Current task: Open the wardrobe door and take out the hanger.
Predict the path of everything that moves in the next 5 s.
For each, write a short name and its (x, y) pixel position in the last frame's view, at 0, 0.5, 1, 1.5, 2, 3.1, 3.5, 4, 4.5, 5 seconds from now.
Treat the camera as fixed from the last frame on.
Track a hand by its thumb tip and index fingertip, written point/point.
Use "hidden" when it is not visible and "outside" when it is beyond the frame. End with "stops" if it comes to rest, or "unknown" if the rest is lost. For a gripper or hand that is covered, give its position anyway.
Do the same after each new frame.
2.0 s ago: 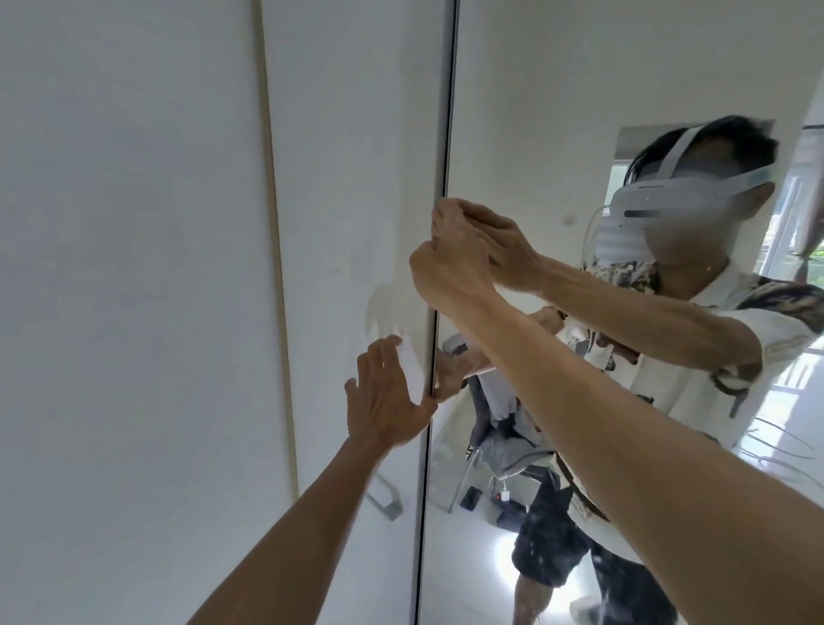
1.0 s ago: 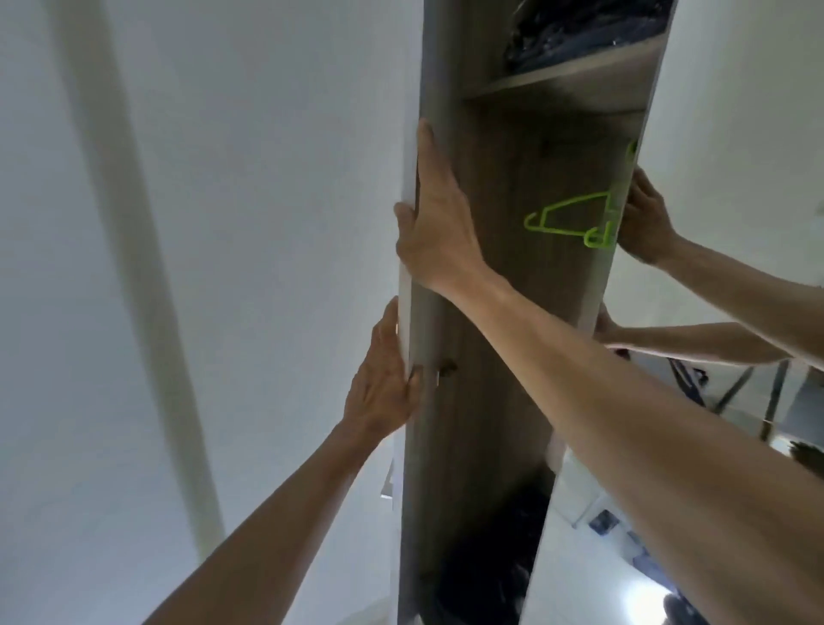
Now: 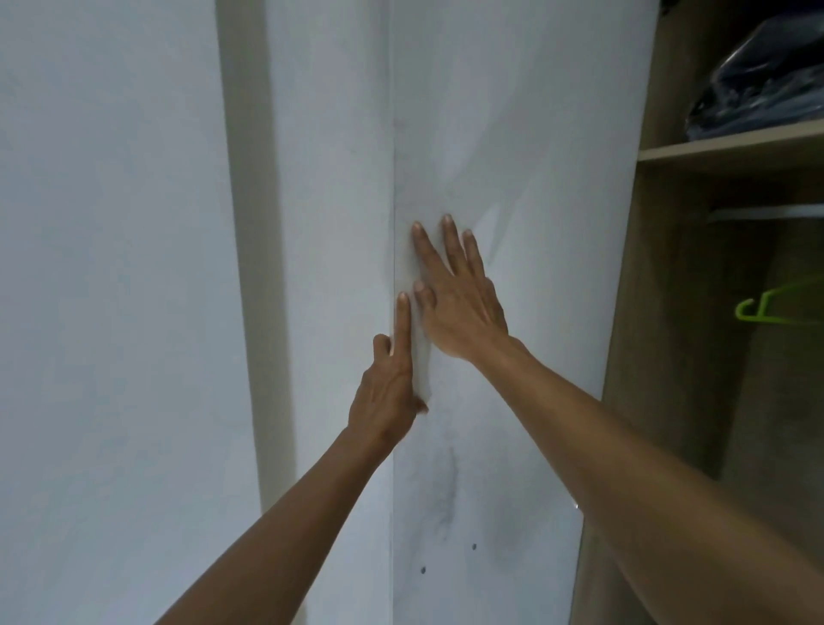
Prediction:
left hand: (425, 404)/(401, 300) (416, 406)/(398, 302) (510, 381)/(488, 310) outside outside unknown
right hand: (422, 278)/(425, 221) (427, 275)/(422, 218) (529, 270)/(518, 234) outside outside unknown

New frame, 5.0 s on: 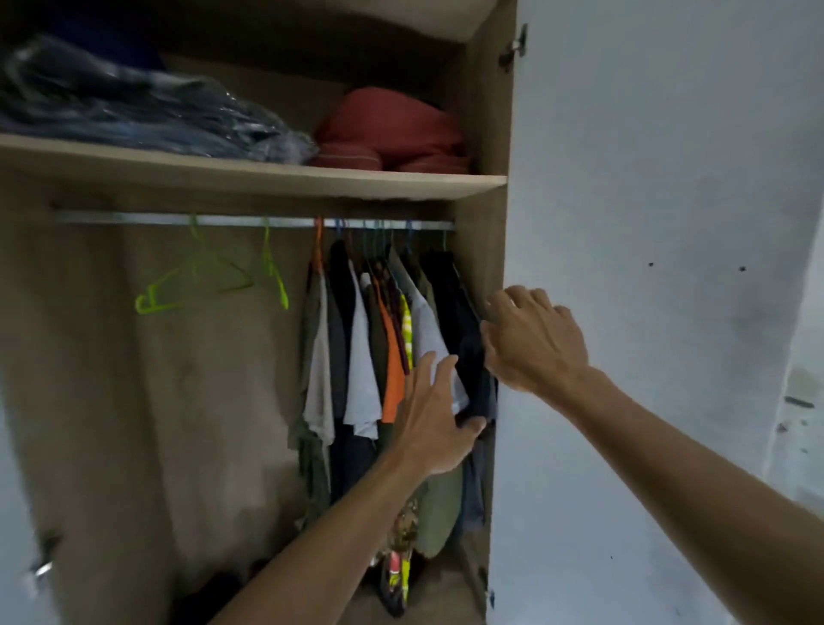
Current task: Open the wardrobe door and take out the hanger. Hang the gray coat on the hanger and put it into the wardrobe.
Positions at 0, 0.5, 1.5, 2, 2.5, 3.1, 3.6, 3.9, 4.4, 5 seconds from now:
green plastic hanger: (274, 273) (274, 273) (268, 272) (256, 268) (274, 272) (260, 323) (19, 539) hidden hidden hidden
left hand: (485, 412)/(452, 348) (320, 340)/(304, 307) (168, 217)/(160, 201) (176, 212)/(171, 213) (174, 213)/(153, 211) (205, 311)/(204, 333) outside unknown
right hand: (485, 320)/(491, 304) (320, 291)/(329, 279) (260, 250)/(268, 250) (252, 237)/(267, 237) (266, 239)/(277, 237) (255, 287)/(274, 300) (57, 459)/(87, 473) unknown

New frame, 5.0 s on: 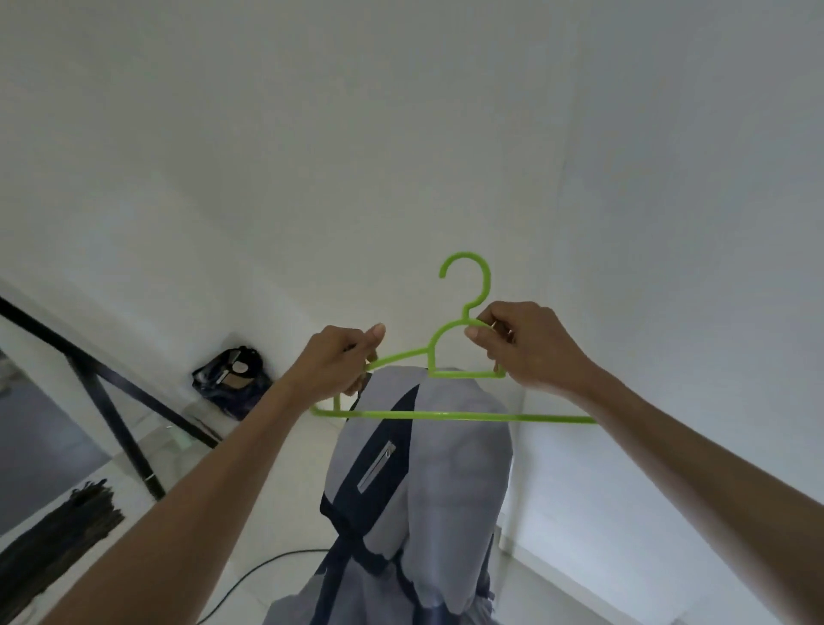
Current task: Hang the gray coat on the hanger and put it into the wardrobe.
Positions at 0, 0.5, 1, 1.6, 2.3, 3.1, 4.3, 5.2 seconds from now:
green plastic hanger: (465, 370) (510, 380) (480, 371) (479, 311) (574, 342) (499, 287) (330, 399) (525, 279)
gray coat with dark stripes: (412, 503) (441, 476) (436, 467) (419, 445) (421, 464) (376, 502) (402, 508) (423, 479)
left hand: (385, 325)/(368, 370) (419, 361)/(401, 360) (434, 337)/(433, 341) (358, 259)/(369, 264) (323, 281)/(352, 258) (328, 355)/(355, 271) (444, 189)/(373, 291) (294, 234)/(258, 281)
right hand: (468, 330)/(481, 344) (522, 339)/(533, 354) (483, 333)/(499, 339) (481, 300)/(460, 291) (501, 341)/(462, 338) (429, 281)/(387, 315) (384, 205)/(383, 306) (692, 111)/(693, 83)

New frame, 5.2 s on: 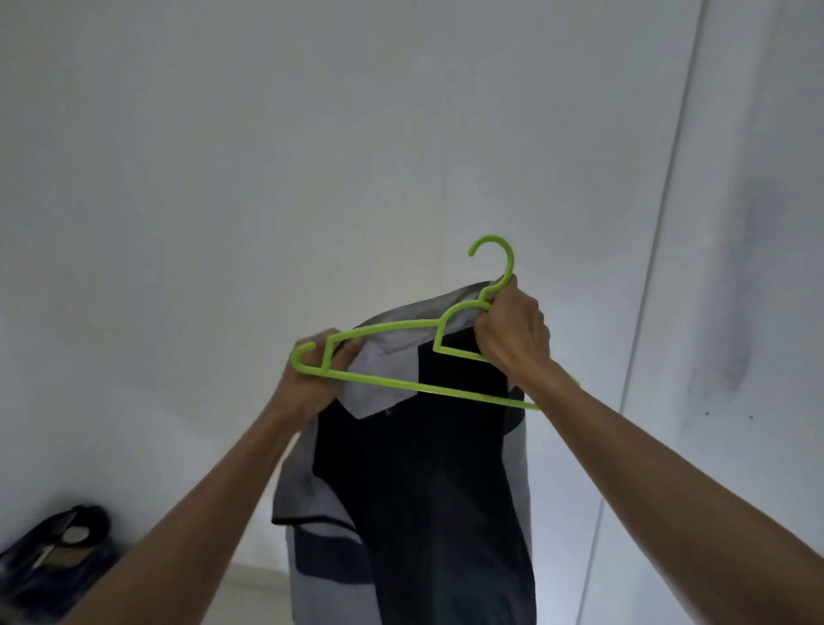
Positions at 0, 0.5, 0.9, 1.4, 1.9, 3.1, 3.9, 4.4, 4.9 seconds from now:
green plastic hanger: (461, 350) (447, 366) (391, 404) (383, 388) (394, 379) (383, 387) (347, 367) (334, 366) (347, 352)
gray coat with dark stripes: (412, 477) (400, 476) (321, 491) (314, 507) (363, 495) (333, 492) (336, 486) (352, 484) (364, 465)
left hand: (363, 345)/(347, 368) (332, 321)/(318, 348) (363, 325)/(357, 349) (259, 399)/(269, 396) (308, 402)/(298, 394) (341, 301)/(288, 351) (301, 309)/(267, 352) (296, 352)/(294, 364) (309, 337)/(297, 353)
right hand: (492, 307)/(491, 300) (460, 303)/(470, 296) (377, 350)/(380, 362) (391, 345)/(388, 356) (415, 327)/(416, 320) (432, 395)/(419, 394) (466, 375)/(470, 383) (449, 368)/(477, 367) (438, 300)/(453, 311)

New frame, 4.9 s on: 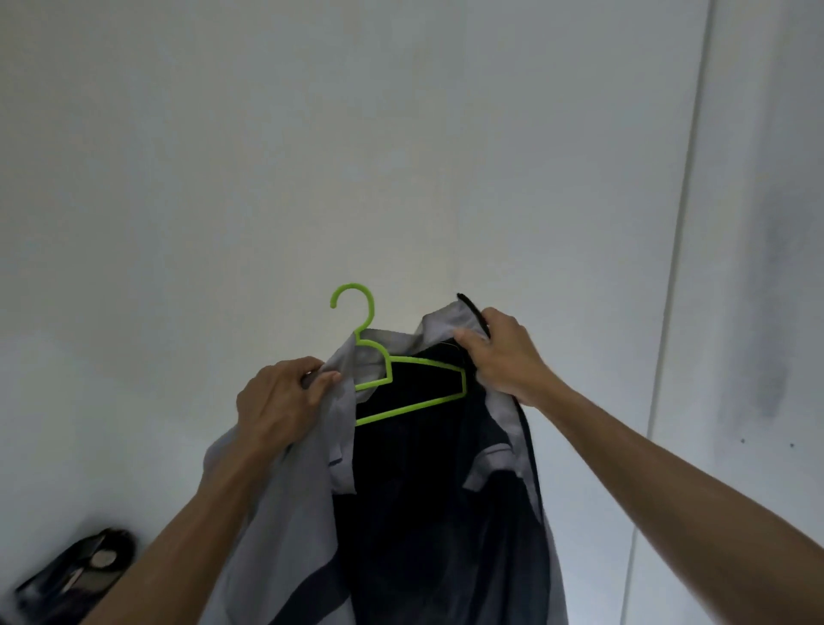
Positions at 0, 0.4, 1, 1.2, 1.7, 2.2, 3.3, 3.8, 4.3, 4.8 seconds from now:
green plastic hanger: (368, 378) (375, 361) (388, 392) (392, 396) (437, 334) (470, 353) (405, 358) (411, 360) (392, 356) (327, 372)
gray coat with dark stripes: (386, 490) (386, 478) (388, 487) (395, 490) (432, 467) (434, 469) (410, 478) (412, 481) (389, 478) (336, 484)
left hand: (333, 364)/(321, 379) (328, 327)/(329, 350) (348, 337)/(329, 373) (353, 349)/(331, 385) (343, 417)/(319, 417) (267, 337)/(271, 366) (349, 318)/(345, 336) (346, 334)/(332, 363) (358, 321)/(316, 355) (290, 337)/(251, 359)
right hand: (455, 326)/(470, 336) (406, 407)/(442, 421) (386, 283)/(395, 296) (368, 281)/(375, 295) (419, 193)/(429, 222) (464, 226)/(477, 252) (378, 220)/(394, 247) (386, 225)/(403, 251) (414, 255)/(411, 255) (492, 384)/(489, 366)

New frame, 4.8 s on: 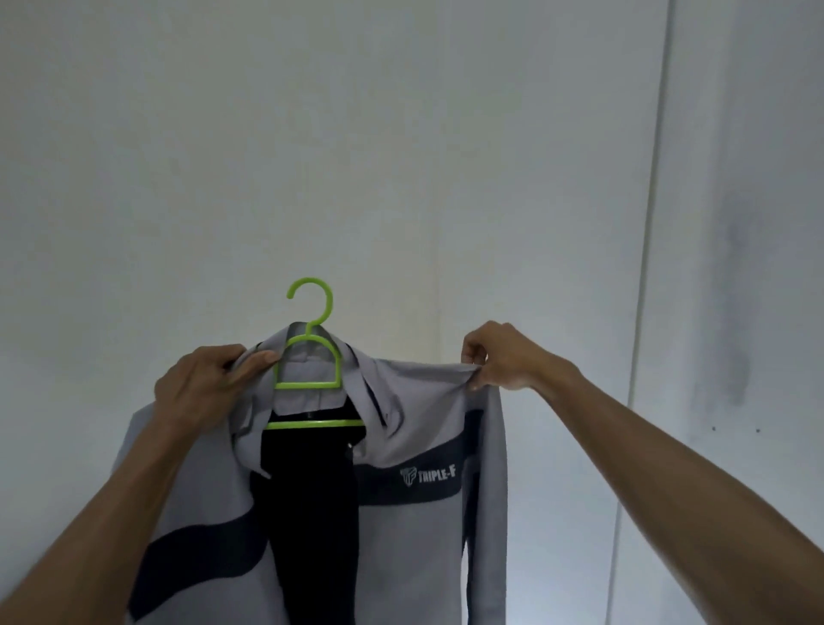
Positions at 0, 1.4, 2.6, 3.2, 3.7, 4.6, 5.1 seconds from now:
green plastic hanger: (309, 383) (381, 338) (506, 364) (721, 384) outside outside outside
gray coat with dark stripes: (322, 496) (372, 479) (471, 511) (689, 530) outside outside outside
left hand: (270, 349)/(230, 372) (251, 370)/(223, 409) (457, 341)/(439, 360) (648, 348)/(624, 369) outside outside outside
right hand: (474, 388)/(471, 370) (443, 327)/(471, 341) (553, 352)/(582, 372) (790, 375)/outside outside outside outside

